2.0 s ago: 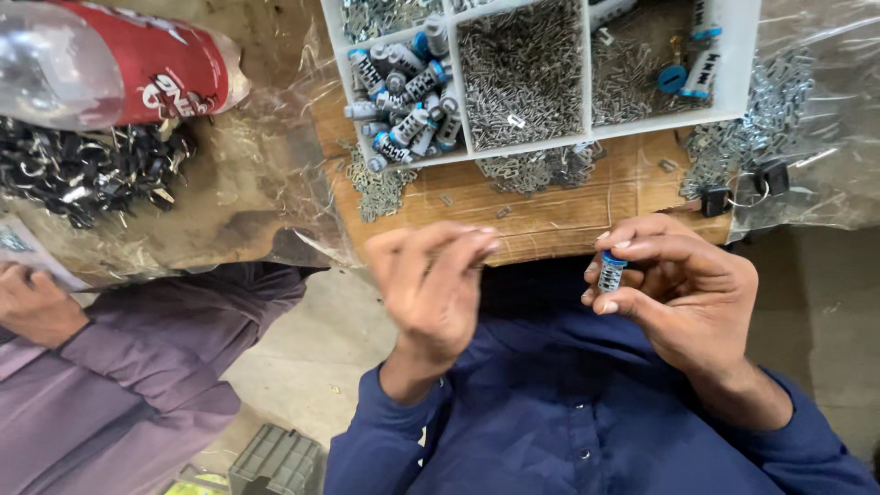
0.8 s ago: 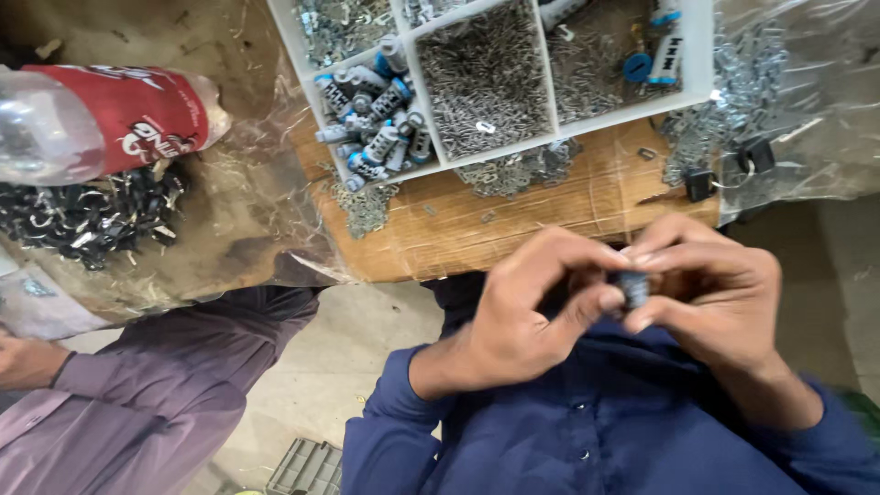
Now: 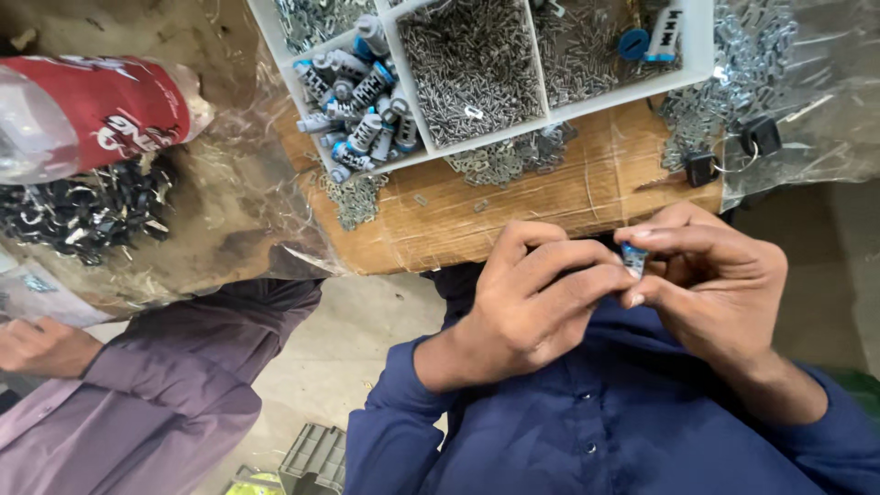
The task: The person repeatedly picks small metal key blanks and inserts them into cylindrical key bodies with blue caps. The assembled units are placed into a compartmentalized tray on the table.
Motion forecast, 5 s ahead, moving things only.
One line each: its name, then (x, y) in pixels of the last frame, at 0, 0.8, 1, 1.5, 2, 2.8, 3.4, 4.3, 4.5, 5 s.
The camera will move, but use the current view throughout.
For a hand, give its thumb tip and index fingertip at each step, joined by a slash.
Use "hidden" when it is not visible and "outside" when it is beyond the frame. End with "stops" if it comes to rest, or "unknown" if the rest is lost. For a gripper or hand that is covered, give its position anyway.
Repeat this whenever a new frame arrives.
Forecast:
blue-capped lock cylinder: (633, 257) (733, 275) (712, 275) (643, 262) (855, 250) (556, 299) hidden hidden hidden hidden
black-headed keys on a ring: (729, 154) (729, 154) (729, 154) (729, 154) (729, 162) (500, 319) hidden hidden hidden hidden
blue-capped lock cylinder: (664, 34) (664, 34) (664, 34) (664, 34) (664, 34) (664, 34) (664, 34) (664, 34) (664, 34) (597, 41)
left hand: (601, 286)/(618, 275) (653, 201)/(648, 138) (623, 233)/(626, 174) (618, 285)/(628, 269) (694, 206)/(703, 169) (487, 363)/(478, 346) (366, 82)/(354, 54) (450, 92)/(433, 60) (448, 93)/(426, 52) (456, 88)/(434, 76)
right hand: (628, 292)/(641, 245) (709, 295)/(743, 242) (695, 293)/(722, 247) (642, 289)/(654, 239) (849, 268)/(861, 240) (572, 304)/(561, 281) (550, 39)/outside (538, 26)/outside (587, 34)/outside (651, 76)/(653, 54)

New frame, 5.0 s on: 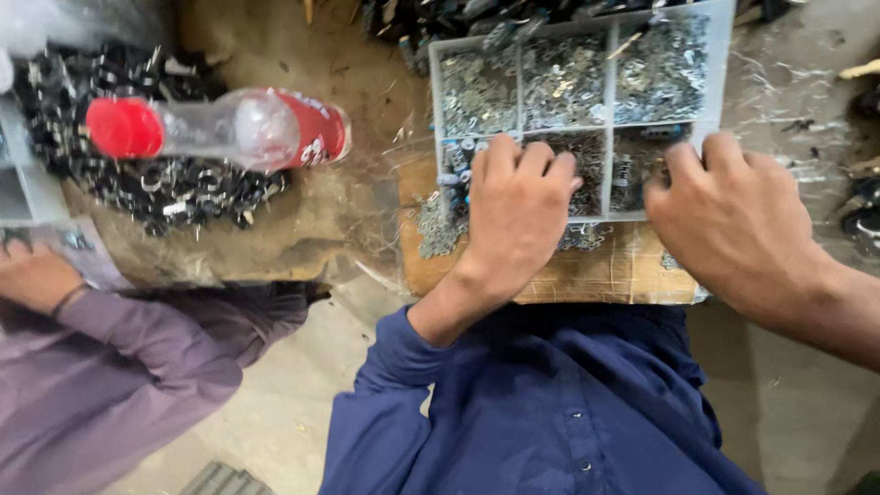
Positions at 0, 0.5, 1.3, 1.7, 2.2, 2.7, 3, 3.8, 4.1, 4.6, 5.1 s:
blue-capped lock cylinder: (652, 186) (619, 176) (604, 176) (612, 170) (611, 173) (609, 180) (615, 174) (609, 175) stops
left hand: (573, 185)/(562, 174) (568, 185)/(568, 176) (584, 172)/(576, 166) (579, 171)/(570, 157) (593, 171)/(584, 165) (606, 173)/(596, 166) (589, 172)/(586, 155) (578, 170)/(573, 162) (584, 174)/(579, 169) stops
right hand: (687, 211)/(689, 199) (622, 169)/(619, 150) (594, 191)/(615, 161) (601, 181)/(623, 154) (604, 179)/(626, 153) (596, 188)/(619, 167) (606, 182)/(627, 157) (601, 185)/(624, 157) stops

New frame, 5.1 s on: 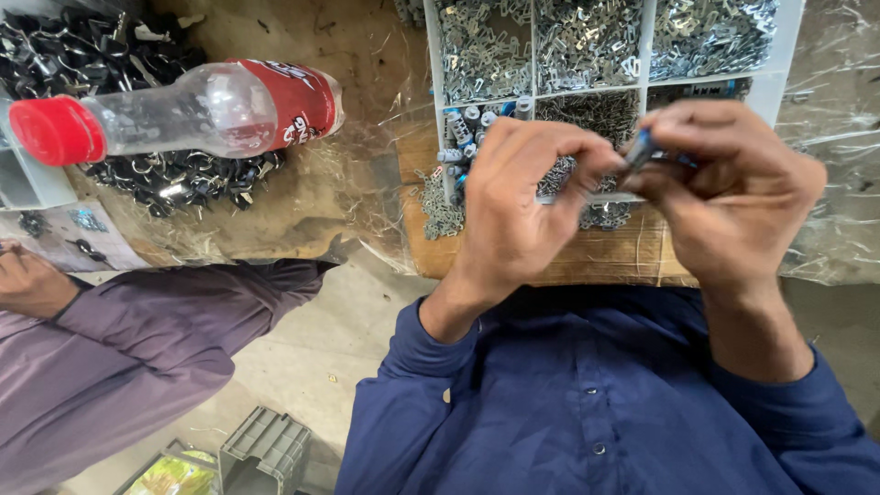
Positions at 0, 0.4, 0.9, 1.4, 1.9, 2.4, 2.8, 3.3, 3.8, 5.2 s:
left hand: (610, 161)/(605, 143) (614, 160)/(604, 152) (614, 181)/(605, 167) (611, 159)/(602, 152) (622, 166)/(613, 153) (615, 173)/(607, 158) (608, 161)/(594, 157) (613, 166)/(597, 155) (613, 157)/(610, 146) (606, 155)/(601, 136)

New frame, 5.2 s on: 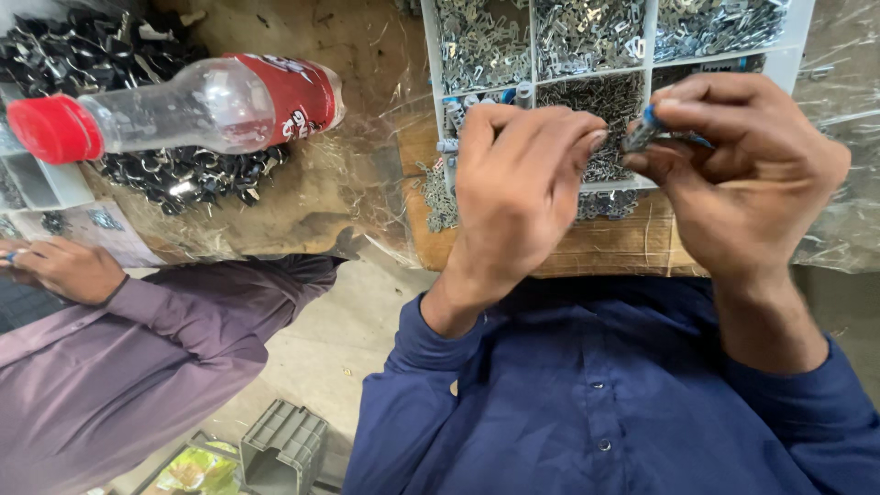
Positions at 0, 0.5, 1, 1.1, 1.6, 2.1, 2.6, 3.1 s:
blue-capped lock cylinder: (643, 129) (650, 130) (643, 140) (645, 140) (644, 149) (685, 172) (813, 308) (846, 328)
left hand: (604, 141)/(599, 121) (622, 140)/(617, 127) (616, 152)/(602, 153) (615, 150)/(593, 155) (614, 156)/(585, 166) (643, 187)/(599, 182) outside outside
right hand: (641, 141)/(662, 114) (643, 143)/(672, 120) (631, 152)/(664, 124) (631, 155)/(667, 127) (629, 159)/(671, 133) (679, 205)/(719, 163) (792, 331)/(842, 304) (822, 339)/(873, 321)

